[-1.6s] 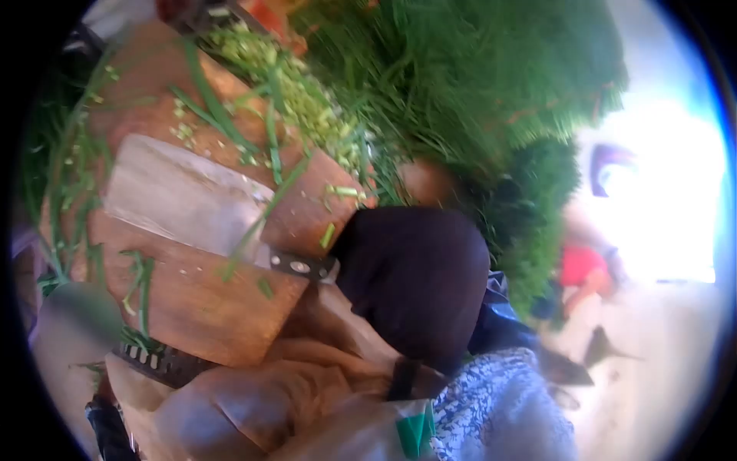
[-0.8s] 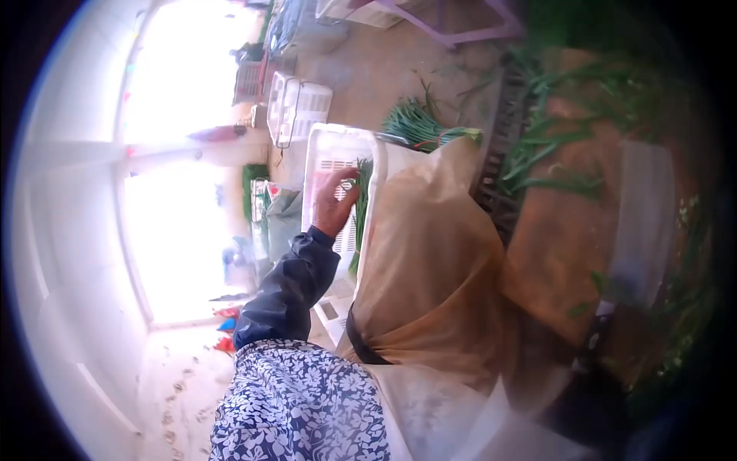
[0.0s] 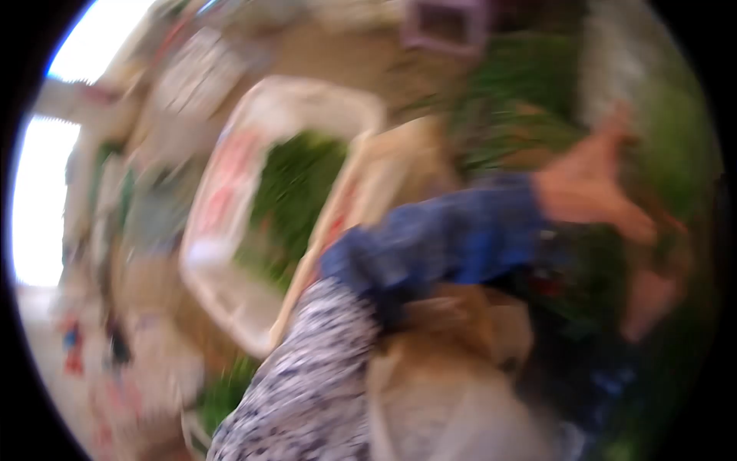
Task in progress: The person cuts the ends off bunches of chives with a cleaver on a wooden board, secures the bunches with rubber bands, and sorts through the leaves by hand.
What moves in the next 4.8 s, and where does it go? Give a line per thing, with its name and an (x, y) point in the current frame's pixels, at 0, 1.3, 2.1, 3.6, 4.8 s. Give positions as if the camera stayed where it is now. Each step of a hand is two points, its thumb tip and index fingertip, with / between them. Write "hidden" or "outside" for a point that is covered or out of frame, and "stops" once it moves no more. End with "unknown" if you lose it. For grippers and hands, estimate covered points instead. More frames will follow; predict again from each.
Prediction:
cleaver with black handle: hidden (572, 188) (576, 213) (594, 231) (585, 197)
bunch of chives with red tie: hidden (537, 176) (512, 167) (517, 163) (593, 96)
left hand: (606, 231)/(606, 147) (560, 200)/(578, 152) (554, 202)/(560, 180) (552, 208)/(560, 182) (624, 45)/(612, 21)
right hand: (599, 245)/(644, 212) (564, 237)/(586, 221) (591, 248)/(591, 253) (585, 258)/(585, 264) (594, 232)/(609, 211)

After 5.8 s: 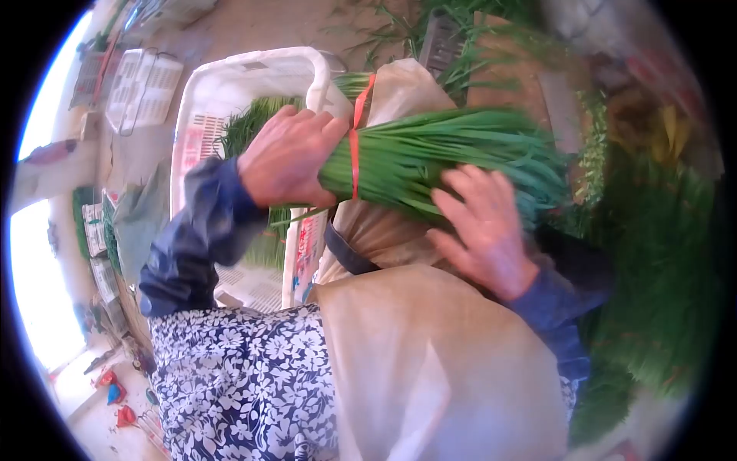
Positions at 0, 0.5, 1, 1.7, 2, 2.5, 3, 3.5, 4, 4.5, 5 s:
bunch of chives with red tie: (420, 159) (429, 197) (481, 224) (441, 233) (437, 230) (429, 225) (449, 222) (488, 213) (440, 181) (427, 199) (438, 207)
left hand: (328, 192)/(339, 137) (386, 233)/(387, 154) (373, 248)/(364, 233) (353, 258)/(362, 243) (386, 204)/(393, 192) (402, 196)/(400, 192) (287, 123)/(300, 123) (477, 189)/(503, 131) (424, 137)/(440, 79) (403, 122)/(411, 71) (417, 162)/(417, 73)
right hand: (446, 230)/(440, 184) (405, 208)/(403, 201) (364, 286)/(380, 284) (451, 234)/(467, 203) (471, 210)/(474, 199) (456, 192)/(460, 173) (433, 254)/(436, 238) (440, 269)/(461, 241) (432, 261)/(443, 218) (438, 273)/(448, 225) (439, 277)/(443, 231)

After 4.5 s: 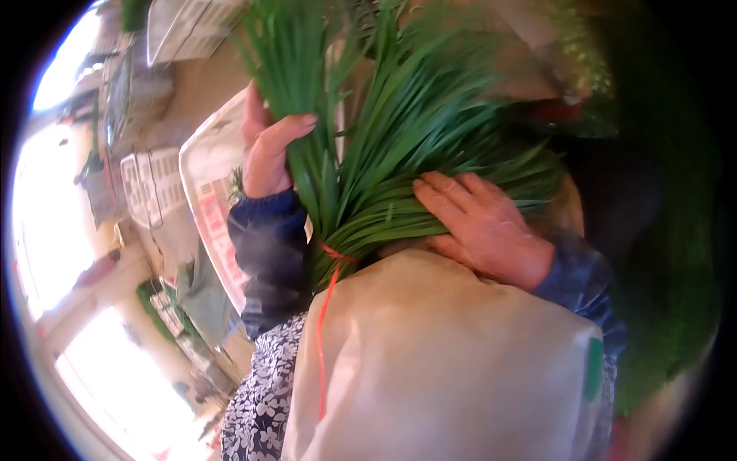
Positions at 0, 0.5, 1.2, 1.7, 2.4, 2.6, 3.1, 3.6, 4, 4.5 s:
bunch of chives with red tie: (374, 173) (403, 172) (356, 204) (405, 58) (390, 64) (397, 68) (414, 69) (420, 62) outside (321, 163)
left hand: (306, 115)/(290, 65) (335, 144)/(278, 70) (305, 261)/(307, 186) (311, 58)/(313, 6) (355, 46)/outside (367, 51)/outside (434, 57)/outside (451, 56)/outside unknown
right hand: (437, 241)/(419, 187) (442, 245)/(417, 196) (364, 225)/(301, 186) (427, 75)/(388, 13) (329, 19)/outside unknown

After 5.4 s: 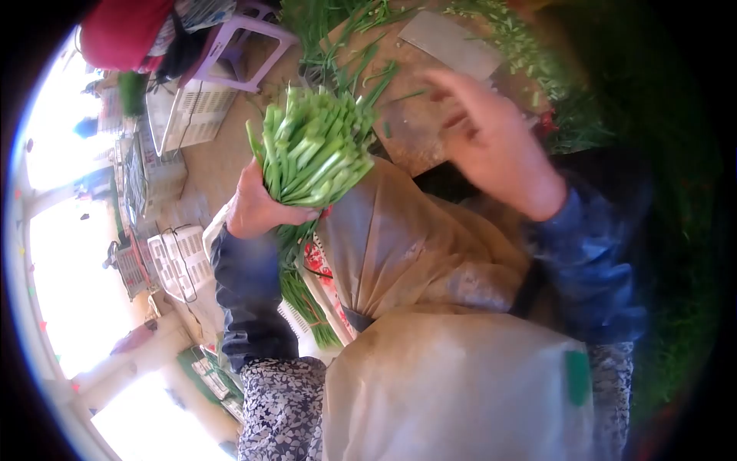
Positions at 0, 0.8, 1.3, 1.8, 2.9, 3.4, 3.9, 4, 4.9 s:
cleaver with black handle: (456, 48) (456, 48) (456, 48) (456, 48) (456, 48) (456, 48) (456, 48) (456, 48) (515, 59)
bunch of chives with red tie: (306, 179) (323, 173) (333, 163) (331, 161) (340, 169) (332, 159) (336, 164) (337, 147) (391, 116)
left hand: (315, 209)/(306, 142) (325, 174)/(322, 109) (344, 165)/(341, 98) (350, 154)/(321, 75) (351, 160)/(321, 80) (348, 157)/(314, 72) (351, 177)/(323, 77) (350, 161)/(322, 60) (459, 132)/(442, 74)
right hand: (447, 128)/(427, 77) (388, 141)/(382, 107) (399, 108)/(399, 98) (381, 144)/(385, 109) (413, 111)/(408, 91) (382, 151)/(383, 133) (465, 96)/(459, 92) (501, 95)/(500, 93) (529, 107)/(535, 110)

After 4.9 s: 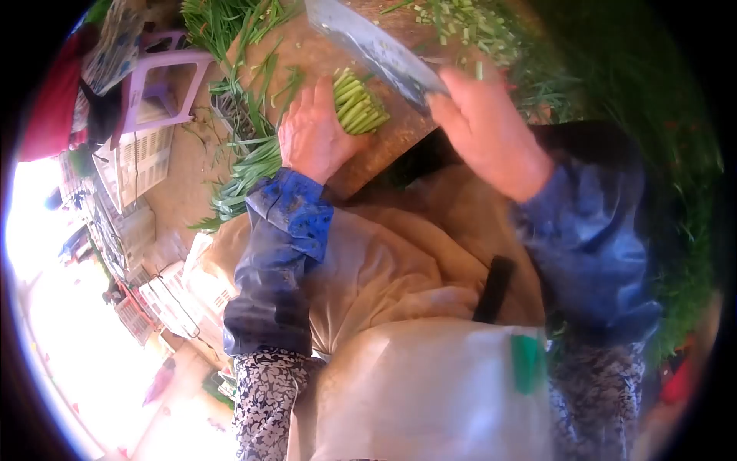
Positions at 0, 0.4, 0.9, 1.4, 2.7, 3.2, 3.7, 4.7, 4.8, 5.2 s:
cleaver with black handle: (380, 52) (357, 69) (346, 59) (300, 91) (350, 63) stops
bunch of chives with red tie: (288, 144) (286, 150) (276, 157) (133, 229) (231, 254) (186, 274) (219, 252) (220, 276) (222, 276) (212, 213)
left hand: (367, 134)/(331, 77) (363, 129)/(333, 89) (360, 129)/(327, 87) (112, 226)/(74, 186) (159, 294)/(149, 257) (172, 275)/(149, 273) (209, 281)/(183, 256) (219, 287)/(201, 253) (217, 284)/(192, 248) (214, 189)/(179, 199)
right hand: (430, 95)/(443, 93) (412, 119)/(428, 116) (408, 112)/(417, 107) (330, 123)/(299, 48) (200, 203)/(188, 183) (202, 293)/(142, 225) (244, 236)/(186, 211) (236, 270)/(165, 185) (209, 295)/(129, 258) (159, 298)/(137, 311)

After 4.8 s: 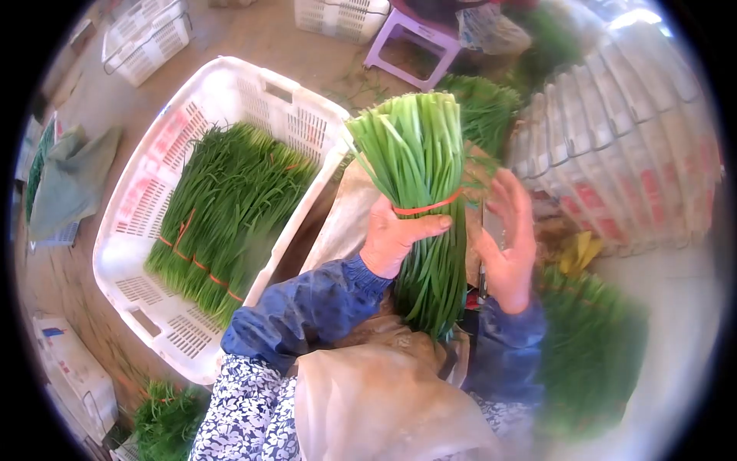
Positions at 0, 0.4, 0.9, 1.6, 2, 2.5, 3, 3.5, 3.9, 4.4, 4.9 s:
bunch of chives with red tie: (424, 213) (450, 198) (512, 237) (507, 269) (537, 245) (440, 169) (362, 241) (378, 239) (404, 248) (371, 229) (384, 227)
left hand: (446, 223)/(440, 185) (478, 211)/(462, 172) (525, 258)/(514, 196) (509, 289)/(514, 228) (542, 264)/(550, 193) (419, 187)/(503, 114) (357, 258)/(411, 213) (353, 256)/(403, 196) (361, 257)/(401, 199) (352, 256)/(383, 186) (334, 240)/(346, 172)
right hand: (469, 232)/(503, 173) (458, 173)/(475, 157) (602, 207)/(612, 203) (552, 283)/(560, 266) (650, 281)/(656, 269) (556, 306)/(566, 282) (444, 279)/(464, 265) (484, 271)/(491, 262) (457, 285)/(476, 270) (524, 280)/(530, 275) (454, 249)/(462, 230)

